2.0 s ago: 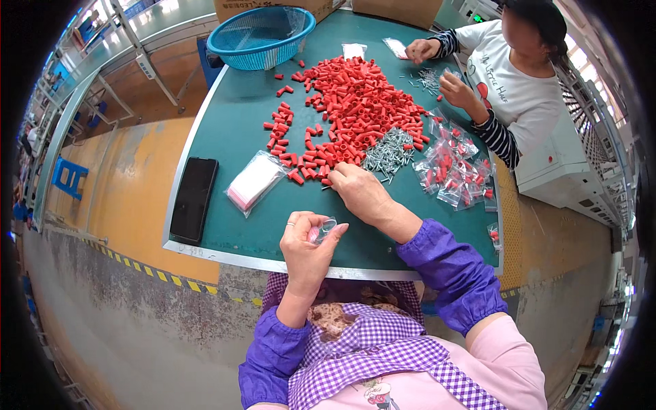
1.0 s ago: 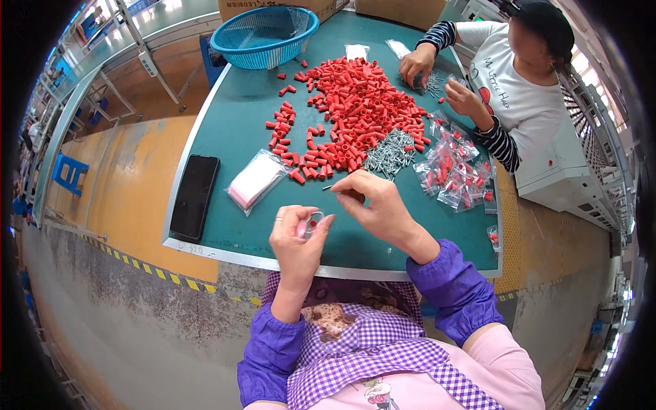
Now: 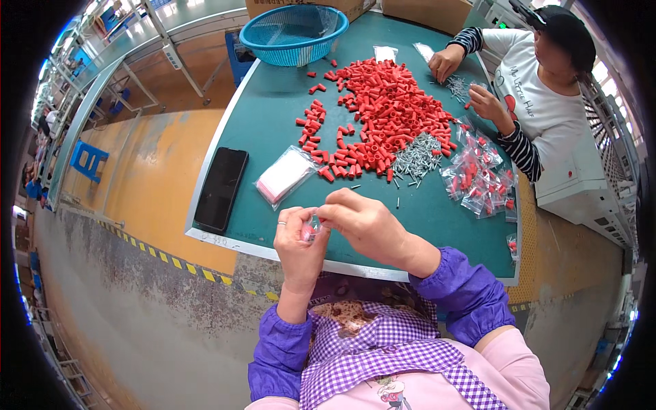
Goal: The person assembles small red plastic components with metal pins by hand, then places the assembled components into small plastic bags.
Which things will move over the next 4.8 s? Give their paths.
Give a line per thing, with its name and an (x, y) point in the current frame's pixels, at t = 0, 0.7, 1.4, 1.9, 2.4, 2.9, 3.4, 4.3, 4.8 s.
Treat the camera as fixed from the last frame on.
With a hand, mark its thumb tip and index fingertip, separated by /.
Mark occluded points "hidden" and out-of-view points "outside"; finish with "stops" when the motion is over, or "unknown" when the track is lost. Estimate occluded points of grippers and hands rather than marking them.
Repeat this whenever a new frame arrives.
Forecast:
stack of small clear zip bags: (305, 234) (340, 243) (341, 246) (350, 254) (357, 244) (352, 248) (356, 257) (340, 241) (348, 238)
small clear zip bag: (312, 228) (358, 237) (369, 220) (392, 213) hidden hidden hidden hidden hidden
small clear zip bag: hidden hidden hidden hidden hidden (364, 221) (370, 244) (358, 235) (361, 234)
left hand: (325, 221)/(313, 212) (357, 228)/(356, 196) (353, 220)/(353, 217) (354, 223)/(355, 211) (342, 211)/(349, 195) (330, 217)/(346, 207) (360, 223)/(359, 220) (370, 233)/(361, 233) (374, 232)/(364, 229)
right hand: (332, 224)/(324, 211) (359, 214)/(351, 217) (378, 206)/(373, 207) (404, 206)/(404, 203) (366, 228)/(368, 227) (377, 213)/(379, 213) (384, 212)/(387, 207) (404, 180)/(405, 177) (380, 223)/(378, 218)

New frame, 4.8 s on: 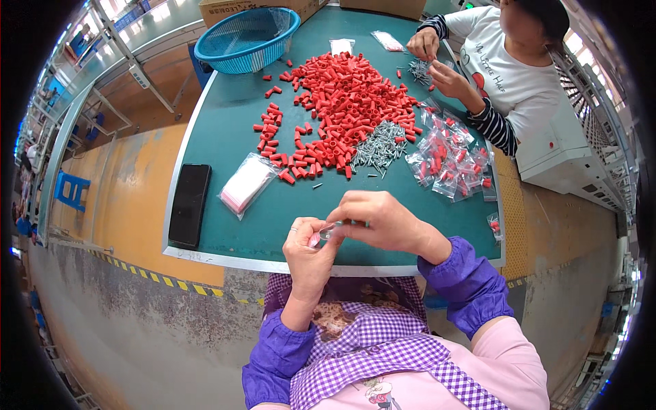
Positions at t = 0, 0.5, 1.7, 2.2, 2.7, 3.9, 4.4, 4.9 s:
stack of small clear zip bags: (314, 240) (310, 241) (312, 228) (303, 233) (302, 237) (328, 243) (330, 243) (323, 259)
small clear zip bag: (327, 234) (324, 233) (319, 229) (328, 219) (340, 225) hidden hidden hidden
left hand: (340, 230)/(329, 229) (336, 229)/(325, 230) (328, 221)/(321, 215) (326, 218)/(329, 208) (327, 222)/(324, 220) (310, 217)/(316, 201) (304, 218)/(319, 205) (310, 224)/(320, 215)
right hand: (342, 221)/(340, 216) (337, 172)/(338, 157) (329, 223)/(324, 214) (337, 202)/(336, 201) (343, 212)/(341, 211) (354, 221)/(358, 217) (338, 217)/(336, 222) (341, 224)/(339, 225)

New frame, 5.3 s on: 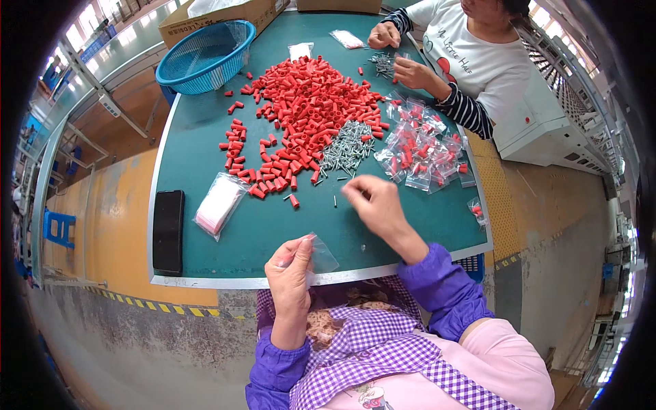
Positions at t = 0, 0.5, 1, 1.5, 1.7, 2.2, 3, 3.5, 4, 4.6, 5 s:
stack of small clear zip bags: (305, 269) (286, 262) (291, 264) (298, 259) (296, 256) (291, 256) (280, 243) (282, 241) (232, 250) (237, 267) (268, 256)
small clear zip bag: (321, 255) (316, 256) (321, 258) (315, 252) (312, 248) (306, 243) (291, 230) (286, 239) (252, 242) (254, 258) (275, 251)
red plastic cap: (294, 202) (294, 202) (294, 202) (294, 202) (294, 202) (294, 202) (301, 207) (268, 224) (237, 240) (240, 257) (274, 246)
small metal screws: hidden hidden hidden (319, 211) (315, 230) hidden hidden hidden hidden hidden hidden
left hand: (307, 241)/(309, 237) (306, 240)/(305, 243) (314, 243)/(313, 241) (321, 243)/(315, 240) (320, 242)/(313, 241) (316, 241)/(307, 239) (296, 229)/(288, 228) (295, 226)/(290, 222) (254, 234)/(246, 229) (257, 247)/(250, 244) (288, 239)/(279, 235)
right hand: (342, 195)/(344, 195) (348, 175)/(351, 172) (346, 172)/(346, 171) (327, 216)/(325, 207) (325, 230)/(324, 221) (309, 221)/(306, 207) (303, 209)/(302, 206) (291, 230)/(288, 223) (299, 311)/(281, 296) (310, 299)/(295, 296) (277, 239)/(263, 226)

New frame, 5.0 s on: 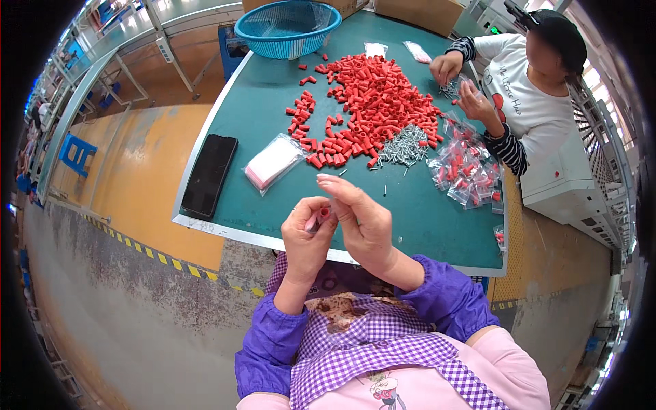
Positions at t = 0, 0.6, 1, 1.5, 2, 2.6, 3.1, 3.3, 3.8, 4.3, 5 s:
stack of small clear zip bags: (312, 222) (328, 217) (328, 215) (327, 221) (323, 223) (338, 224) (341, 226) (348, 226) (358, 230) (351, 233) (327, 232)
small clear zip bag: (325, 217) (336, 215) (342, 205) (361, 214) (370, 208) (381, 214) (389, 214) (392, 218) (488, 212) stops
small clear zip bag: hidden hidden hidden hidden hidden hidden hidden hidden hidden (363, 212) (362, 235)
red plastic cap: (325, 212) (335, 207) (341, 204) hidden hidden hidden hidden hidden hidden hidden hidden
left hand: (336, 211)/(329, 205) (344, 210)/(341, 201) (346, 209)/(342, 195) (353, 209)/(351, 195) (350, 212)/(346, 207) (366, 219)/(357, 207) (368, 217)/(365, 214) (376, 218)/(373, 215) (346, 201)/(351, 187) (335, 200)/(345, 193) (351, 218)/(352, 217)
right hand: (334, 204)/(328, 187) (343, 205)/(330, 188) (360, 207)/(355, 195) (365, 201)/(361, 202) (372, 202)/(370, 204) (375, 208)/(375, 210) (385, 210)/(384, 211) (385, 216)/(386, 215) (413, 203)/(414, 201) (374, 202)/(372, 203) (389, 183)/(389, 175)

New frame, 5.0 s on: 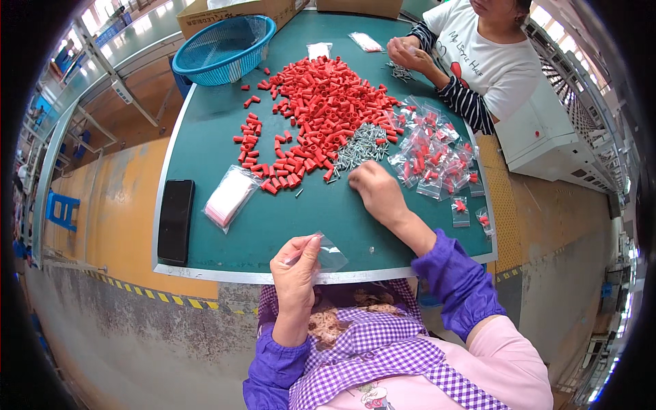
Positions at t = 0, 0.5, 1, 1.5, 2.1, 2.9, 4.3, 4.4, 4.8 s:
stack of small clear zip bags: (293, 258) (285, 258) (293, 260) (296, 252) (303, 247) (285, 246) (275, 251) (274, 251) (278, 247)
small clear zip bag: (329, 254) (319, 254) (323, 253) (316, 243) (316, 242) (296, 239) (295, 237) (294, 240) (310, 231)
small metal screws: hidden hidden hidden (334, 171) (317, 227) hidden hidden hidden hidden
left hand: (315, 239)/(316, 238) (308, 238)/(305, 242) (310, 240)/(312, 235) (322, 236)/(315, 239) (334, 241)/(320, 238) (314, 235)/(298, 233) (287, 229)/(287, 217) (289, 229)/(286, 215) (300, 231)/(296, 223)
right hand: (352, 191)/(349, 183) (345, 173)/(339, 169) (338, 171)/(338, 168) (336, 176)/(335, 176) (325, 231)/(322, 225) (297, 187)/(296, 183) (319, 192)/(319, 186) (334, 189)/(333, 180) (314, 214)/(311, 216)

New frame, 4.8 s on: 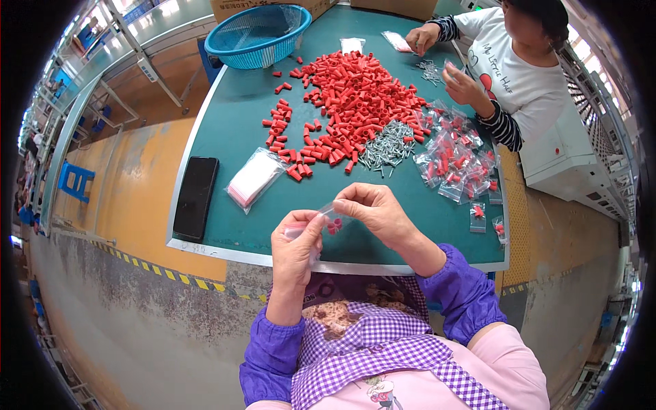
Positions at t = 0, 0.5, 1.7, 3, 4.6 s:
stack of small clear zip bags: (298, 233) (307, 235) (328, 244) (328, 244) (326, 220)
small clear zip bag: hidden hidden (339, 219) (343, 233) (341, 213)
left hand: (322, 218)/(319, 211) (331, 218)/(329, 217) (306, 214)/(319, 202) (339, 220)/(342, 219) (350, 212)/(340, 209)
right hand: (338, 203)/(334, 205) (340, 214)/(341, 215) (347, 209)/(342, 208) (379, 161)/(380, 157) (353, 209)/(351, 200)

